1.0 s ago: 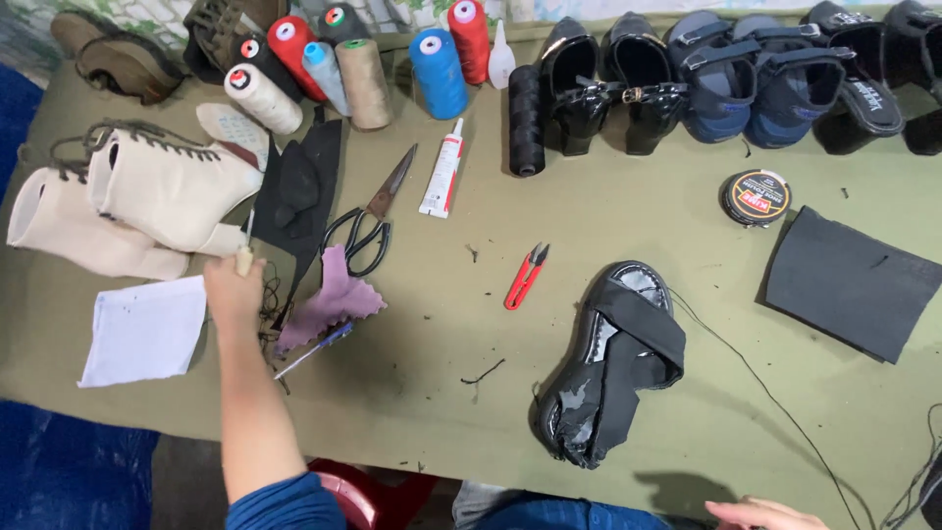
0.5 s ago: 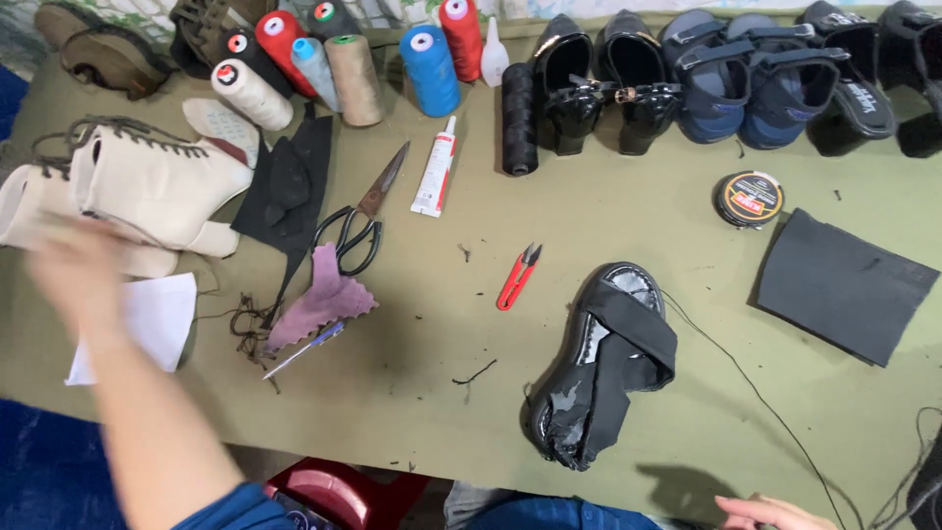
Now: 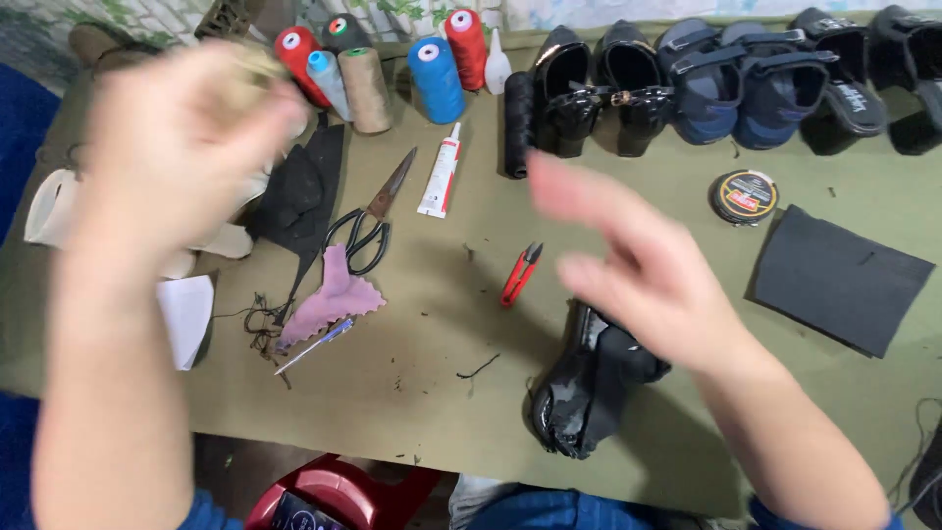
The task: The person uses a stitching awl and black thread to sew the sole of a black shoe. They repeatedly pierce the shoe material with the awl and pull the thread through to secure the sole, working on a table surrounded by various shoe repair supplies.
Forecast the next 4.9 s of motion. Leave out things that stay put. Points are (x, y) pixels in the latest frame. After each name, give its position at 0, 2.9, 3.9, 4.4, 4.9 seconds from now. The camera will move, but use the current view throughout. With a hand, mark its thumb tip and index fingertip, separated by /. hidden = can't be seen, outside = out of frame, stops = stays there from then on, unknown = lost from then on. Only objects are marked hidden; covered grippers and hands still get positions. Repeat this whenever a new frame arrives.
wooden-handled stitching awl: (250, 74) (269, 135) hidden hidden (6, 137)
tangled scrap of dark thread: (250, 312) (399, 225) (362, 287) (356, 296) (356, 296)
left hand: (280, 106)/(258, 99) (299, 168)/(336, 99) unknown
right hand: (569, 272)/(550, 210) (437, 219)/(462, 251) (556, 327)/(541, 322) (566, 354)/(548, 350) (649, 388)/(625, 383)

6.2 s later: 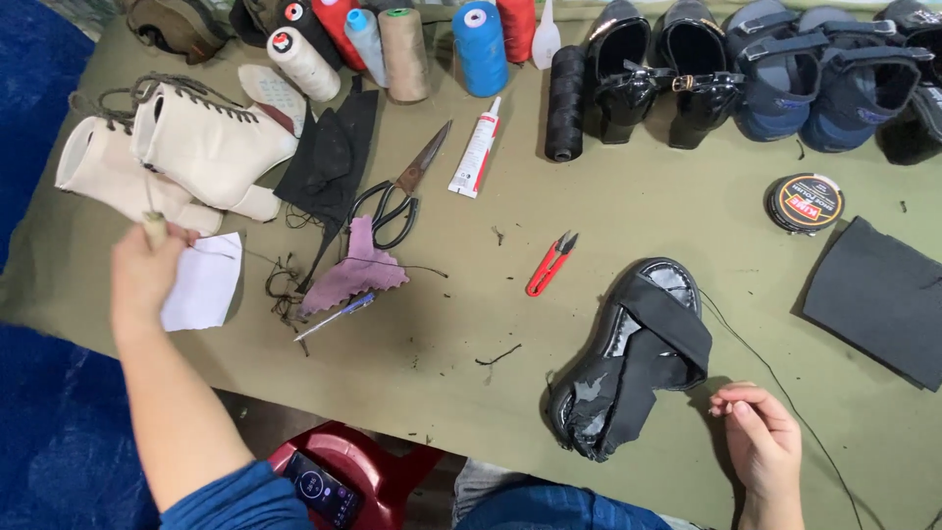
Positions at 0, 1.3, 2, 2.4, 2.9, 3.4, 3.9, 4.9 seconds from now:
wooden-handled stitching awl: (155, 225) (550, 236) (659, 294) (603, 338) (524, 302) (598, 338) (605, 350) (596, 355)
worn black cross-strap sandal: (629, 358) (629, 358) (629, 358) (629, 358) (629, 358) (626, 388) (629, 378) (633, 373)
long black sewing thread: (771, 374) (596, 290) (770, 382) (786, 397) stops
left hand: (180, 238)/(183, 237) (545, 256)/(536, 261) (650, 300)/(656, 297) (617, 345)/(625, 342) (518, 313)/(536, 285) (590, 356)/(600, 326) (599, 365)/(605, 329) (603, 370)/(583, 336)
right hand: (736, 406)/(723, 398) (729, 351)/(709, 355) (712, 483)/(730, 504) (712, 493)/(723, 510) (719, 368)/(721, 340) (646, 390)/(666, 366) (647, 385)/(658, 365) (650, 380)/(660, 362)

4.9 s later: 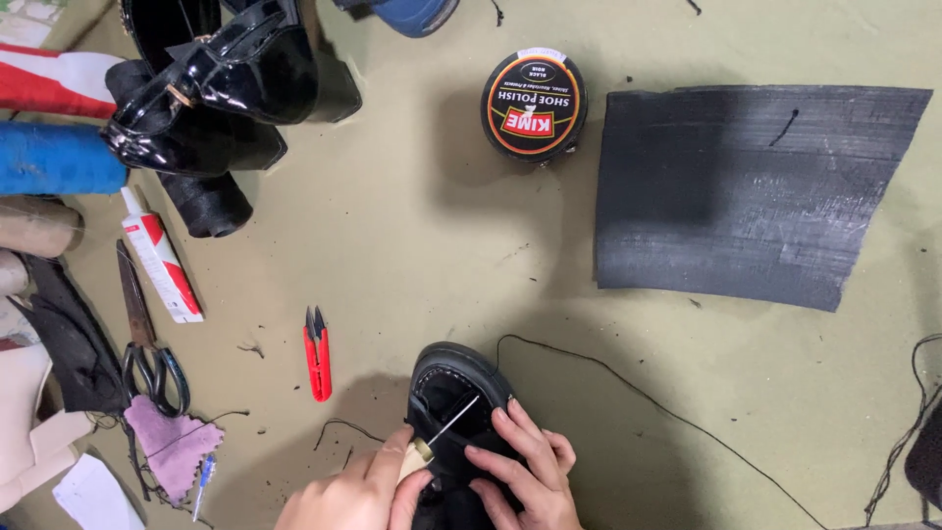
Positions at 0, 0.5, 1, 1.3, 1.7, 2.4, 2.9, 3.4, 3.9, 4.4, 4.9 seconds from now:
wooden-handled stitching awl: (418, 452) (425, 440) (429, 439) (433, 436) (440, 431) (429, 426) (363, 515) (354, 522) (345, 501) (353, 497) (343, 523)
worn black cross-strap sandal: (459, 462) (462, 457) (460, 457) (461, 458) (462, 460) (450, 496) outside outside outside outside outside
long black sewing thread: (648, 397) (648, 397) (648, 397) (648, 397) (648, 397) (648, 397) (571, 407) (534, 290) (472, 381) (446, 381) (461, 412)
left hand: (425, 477)/(401, 428) (427, 464)/(412, 424) (433, 461)/(414, 423) (436, 459)/(419, 419) (445, 450)/(423, 429) (429, 450)/(409, 445) outside/(356, 524) outside/(348, 524) (348, 528)/(352, 507) (358, 524)/(365, 495) outside/(362, 519)
right hand: (473, 473)/(469, 453) (473, 472)/(468, 455) (474, 471)/(469, 455) (472, 472)/(469, 455) (473, 472)/(471, 455) (564, 474)/(542, 448) (543, 494)/(552, 498) (484, 448)/(452, 443) (383, 454)/(364, 429) (391, 496)/(375, 463) outside/(399, 507)

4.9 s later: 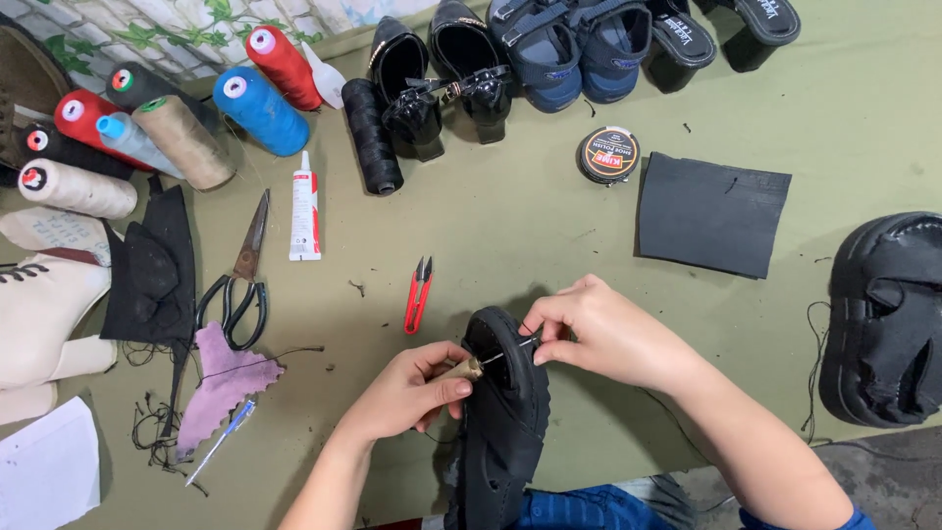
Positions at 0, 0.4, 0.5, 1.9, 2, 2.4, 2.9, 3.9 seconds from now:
wooden-handled stitching awl: (468, 370) (467, 374) (466, 374) (507, 365) (511, 361) (512, 360) (520, 378) (503, 374)
worn black cross-strap sandal: (502, 424) (501, 427) (501, 427) (571, 422) (575, 420) (576, 418) (584, 427) (580, 408)
long black sewing thread: (536, 336) (535, 342) (534, 342) (553, 314) (555, 311) (563, 294) (572, 318) (534, 301)
left hand: (474, 382)/(477, 376) (470, 388)/(476, 382) (469, 389)/(475, 382) (504, 363)/(523, 380) (509, 360)/(526, 377) (511, 362)/(524, 380) (510, 372)/(532, 400) (489, 371)/(518, 398)
right hand: (529, 359)/(530, 339) (540, 369)/(537, 332) (539, 369)/(534, 332) (587, 330)/(549, 321) (586, 323)/(551, 322) (539, 360)/(557, 333) (557, 358)/(560, 344) (539, 336)/(541, 316)

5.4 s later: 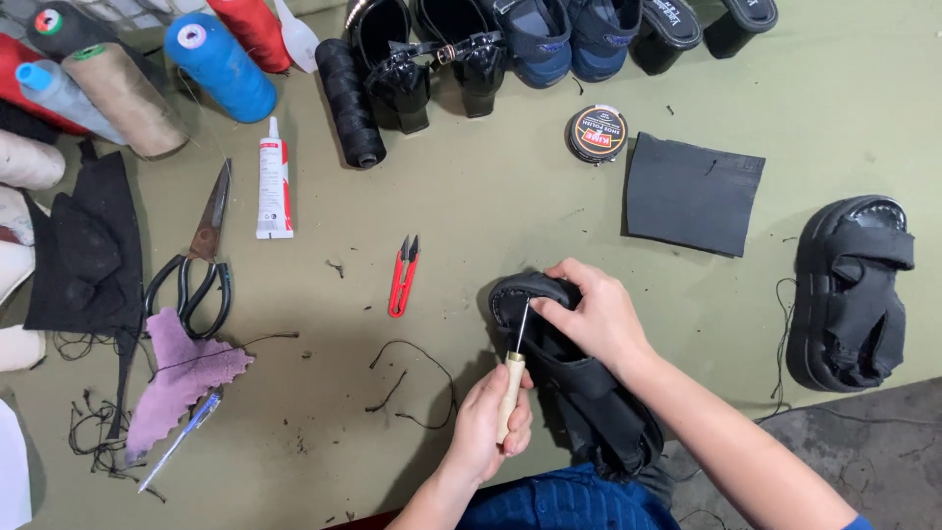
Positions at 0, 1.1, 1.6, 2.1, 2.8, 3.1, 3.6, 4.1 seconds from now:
wooden-handled stitching awl: (514, 365) (500, 326) (496, 331) (500, 336) (485, 342) (480, 325) (520, 281) (513, 278)
worn black cross-strap sandal: (580, 377) (527, 366) (519, 362) stops
long black sewing thread: (427, 358) (427, 358) (532, 274) (523, 277) (530, 278) (529, 279) (529, 282) (522, 274)
left hand: (503, 364)/(530, 389) (497, 333)/(509, 350) (498, 339)/(493, 357) (504, 344)/(497, 359) (491, 354)/(481, 365) (484, 338)/(480, 328) (523, 284)/(522, 280) (514, 293)/(506, 293)
right hand: (541, 299)/(550, 284) (546, 276)/(556, 262) (537, 281)/(536, 269) stops

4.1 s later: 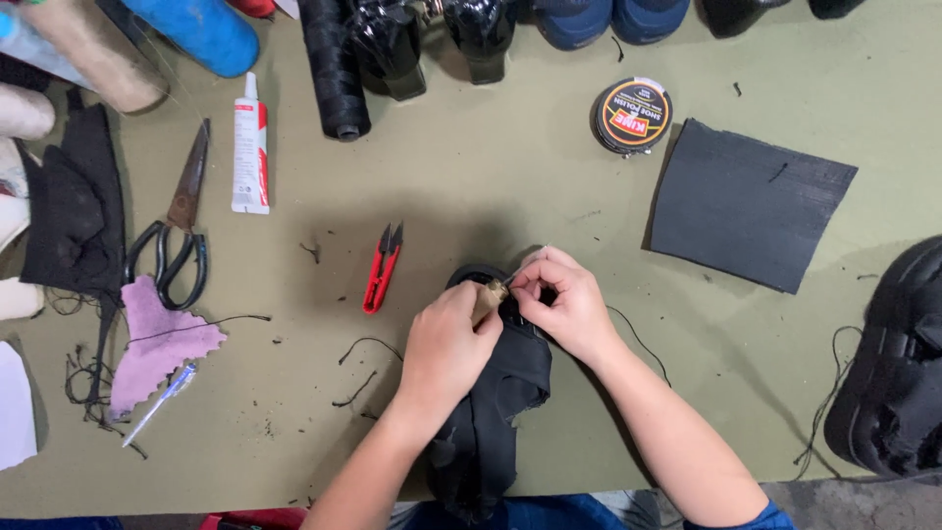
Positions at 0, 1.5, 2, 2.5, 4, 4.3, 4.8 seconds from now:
wooden-handled stitching awl: (493, 293) (463, 350) (466, 345) (426, 326) (477, 296) (478, 295) (444, 295)
long black sewing thread: (509, 286) (499, 287) (511, 282) (513, 283) (535, 292) (549, 292) (548, 288)
left hand: (489, 313)/(485, 308) (465, 374)/(456, 332) (463, 369)/(461, 326) (421, 347)/(423, 304) (474, 304)/(469, 315) (472, 304)/(470, 312) (455, 300)/(453, 296)
right hand: (517, 294)/(518, 290) (510, 289)/(500, 287) (508, 287)/(517, 278) (508, 290)/(520, 288) (543, 305)/(550, 308) (568, 299)/(576, 309) (578, 303)/(587, 303)

